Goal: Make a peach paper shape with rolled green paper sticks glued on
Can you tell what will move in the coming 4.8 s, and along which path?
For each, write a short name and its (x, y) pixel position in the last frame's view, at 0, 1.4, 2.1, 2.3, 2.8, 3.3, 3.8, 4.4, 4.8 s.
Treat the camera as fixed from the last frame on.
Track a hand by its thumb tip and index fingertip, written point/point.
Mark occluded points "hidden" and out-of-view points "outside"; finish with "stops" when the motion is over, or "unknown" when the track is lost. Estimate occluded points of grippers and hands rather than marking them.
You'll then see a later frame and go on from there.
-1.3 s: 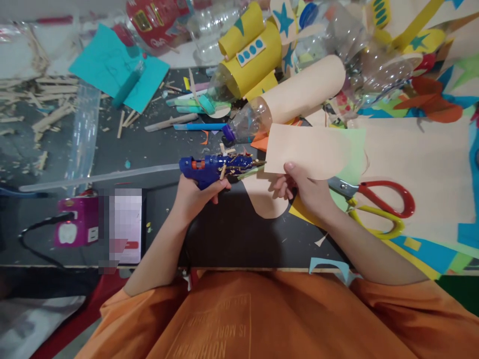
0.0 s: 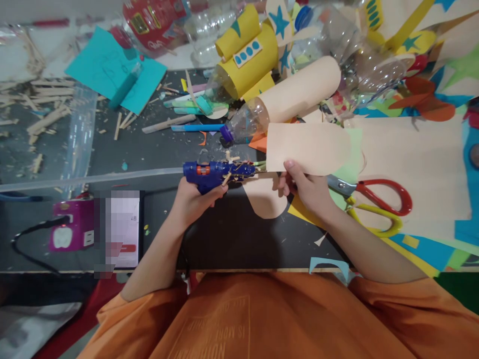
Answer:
blue hot glue gun: (212, 175) (207, 171) (204, 169) (202, 168) (198, 166) (193, 164) (191, 163) (190, 162) (160, 156)
rounded peach paper shape: (308, 150) (300, 153) (299, 154) (298, 155) (294, 156) (292, 158) (291, 160) (290, 161) (308, 148)
left hand: (225, 187)/(217, 194) (222, 183)/(216, 190) (220, 181)/(210, 185) (219, 180)/(209, 184) (215, 178)/(203, 188) (211, 176)/(202, 183) (210, 174)/(201, 181) (212, 172)/(206, 177) (184, 169)/(176, 177)
right hand: (283, 157)/(280, 185) (279, 164)/(279, 190) (279, 166)/(278, 191) (277, 168)/(279, 192) (275, 171)/(278, 195) (274, 174)/(278, 197) (273, 174)/(279, 199) (275, 175)/(278, 199) (284, 161)/(285, 186)

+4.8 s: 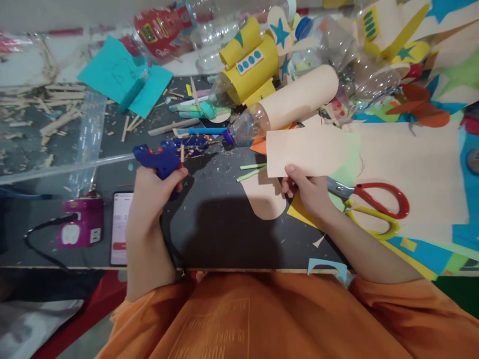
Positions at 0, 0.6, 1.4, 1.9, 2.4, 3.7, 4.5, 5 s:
blue hot glue gun: (166, 158) (179, 158) (180, 162) stops
rounded peach paper shape: (307, 152) (311, 147) (315, 146) (312, 147) (302, 156) (295, 164) stops
rolled green paper stick: (253, 167) (253, 167) (262, 168) (255, 145) (246, 158) (251, 165) stops
left hand: (188, 171)/(180, 177) (187, 167)/(171, 172) (249, 175)/(249, 176) (254, 157)/(253, 160) (253, 170)/(246, 165) (259, 175)/(249, 168) stops
right hand: (284, 164)/(285, 188) (287, 158)/(288, 181) (290, 155)/(288, 177) (290, 157)/(285, 177) (280, 169)/(278, 195) (274, 176)/(278, 203) stops

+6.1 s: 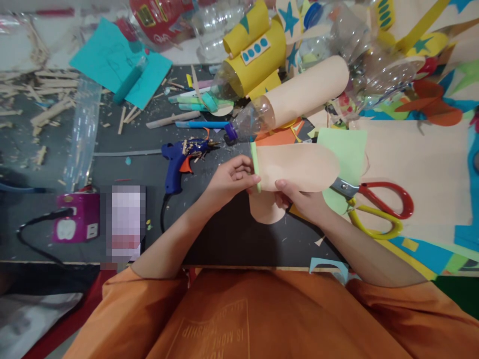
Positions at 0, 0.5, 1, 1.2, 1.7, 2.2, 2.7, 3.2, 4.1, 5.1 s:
rounded peach paper shape: (296, 168) (294, 171) (293, 172) (293, 170) (288, 171) (271, 171) (269, 201) (262, 203) (263, 199) (262, 194)
rolled green paper stick: (256, 167) (255, 168) (255, 168) (254, 167) (247, 167) (245, 155) (265, 185) (264, 182) (268, 177) (267, 172)
left hand: (270, 180)/(255, 172) (269, 182)/(255, 176) (268, 182)/(254, 175) (268, 184)/(257, 175) (269, 187)/(263, 172) (250, 173)/(238, 174) (261, 196)/(254, 196) (258, 188)/(255, 187) (263, 180)/(258, 177) (255, 176)/(248, 153)
right hand: (274, 179)/(278, 205) (272, 183)/(279, 206) (272, 184)/(279, 206) (272, 183)/(278, 207) (269, 185)/(273, 200) (282, 171)/(289, 176) (281, 186)/(274, 177) (273, 183)/(274, 184) (272, 180)/(274, 179) (276, 177)/(280, 175)

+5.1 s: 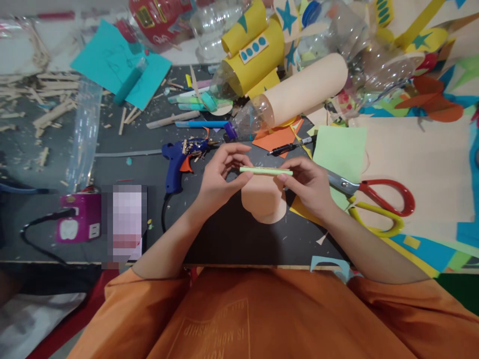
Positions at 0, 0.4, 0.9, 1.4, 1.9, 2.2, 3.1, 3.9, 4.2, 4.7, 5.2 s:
rounded peach paper shape: (262, 192) (263, 192) (263, 193) (262, 196) (263, 198) (265, 203) (265, 205) (266, 199) (266, 199) (272, 196) (265, 197)
rolled green paper stick: (266, 171) (267, 169) (267, 170) (264, 174) (267, 178) (266, 182) (266, 183) (269, 175) (269, 174) (277, 166) (268, 175)
left hand: (254, 174)/(247, 152) (249, 173)/(245, 155) (250, 176)/(246, 158) (264, 180)/(252, 172) (267, 184)/(253, 178) (269, 191)/(259, 182) (269, 191)/(258, 184) (264, 183)/(245, 175) (263, 182)/(240, 172) (253, 164)/(236, 165) (244, 160)/(241, 165)
right hand: (275, 175)/(279, 173) (276, 174)/(281, 173) (281, 172)/(290, 153) (280, 174)/(288, 158) (270, 184)/(273, 179) (270, 184)/(272, 183) (270, 189)/(273, 186) (275, 179)/(283, 177) (277, 178)/(285, 176) (286, 170)/(293, 167) (278, 179)/(285, 176)

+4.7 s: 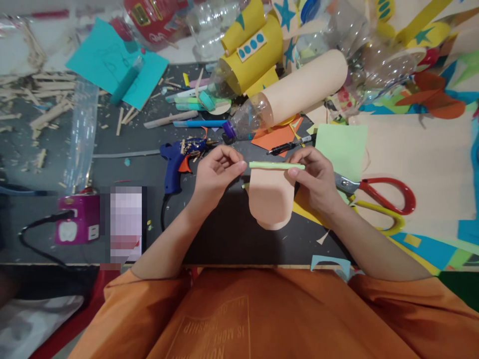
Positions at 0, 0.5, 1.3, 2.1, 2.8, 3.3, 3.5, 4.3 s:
rounded peach paper shape: (272, 195) (265, 197) (261, 202) (275, 199) (264, 202) (262, 205) (268, 200) (266, 199)
rolled green paper stick: (276, 166) (267, 175) (263, 179) (275, 168) (265, 175) (264, 177) (268, 171) (268, 173)
left hand: (252, 164)/(235, 165) (243, 160)/(240, 165) (268, 182)/(264, 179) (261, 173)/(246, 170) (268, 181)/(264, 176) (266, 180)/(256, 177) (264, 177)/(254, 173) (227, 148)/(228, 175)
right hand: (285, 169)/(293, 167) (277, 179)/(285, 175) (270, 185)/(272, 179) (283, 170)/(284, 168) (273, 179)/(273, 177) (271, 181)/(274, 179) (275, 176)/(279, 174) (275, 176)/(280, 174)

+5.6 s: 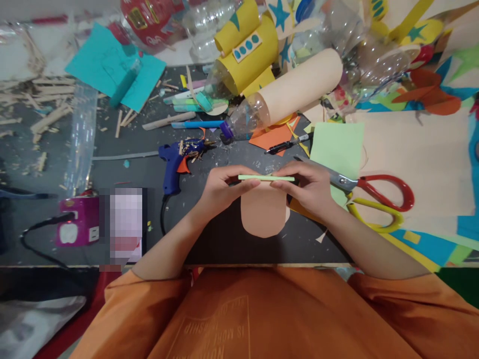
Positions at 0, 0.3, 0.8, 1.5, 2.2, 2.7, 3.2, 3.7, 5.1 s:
rounded peach paper shape: (263, 208) (262, 208) (262, 197) (266, 204) (267, 203) (270, 193) (264, 201) (263, 205) (253, 186)
rolled green paper stick: (266, 177) (265, 177) (262, 173) (267, 178) (269, 175) (277, 166) (266, 173) (262, 171) (252, 162)
light green paper sheet: (337, 155) (337, 155) (337, 155) (337, 155) (337, 155) (337, 155) (337, 155) (337, 155) (398, 133)
left hand: (265, 181)/(260, 182) (262, 178)/(258, 180) (259, 177)/(257, 175) (262, 184)/(267, 174) (263, 183)/(240, 179) (213, 149)/(219, 169) (257, 172)/(258, 172) (252, 170)/(255, 167) (250, 200)/(258, 181)
right hand: (269, 183)/(270, 181) (273, 182)/(275, 181) (303, 152)/(302, 162) (270, 179)/(269, 180) (274, 175)/(274, 179) (281, 167)/(282, 170) (272, 174)/(272, 174) (352, 127)/(336, 165) (406, 132)/(417, 112)

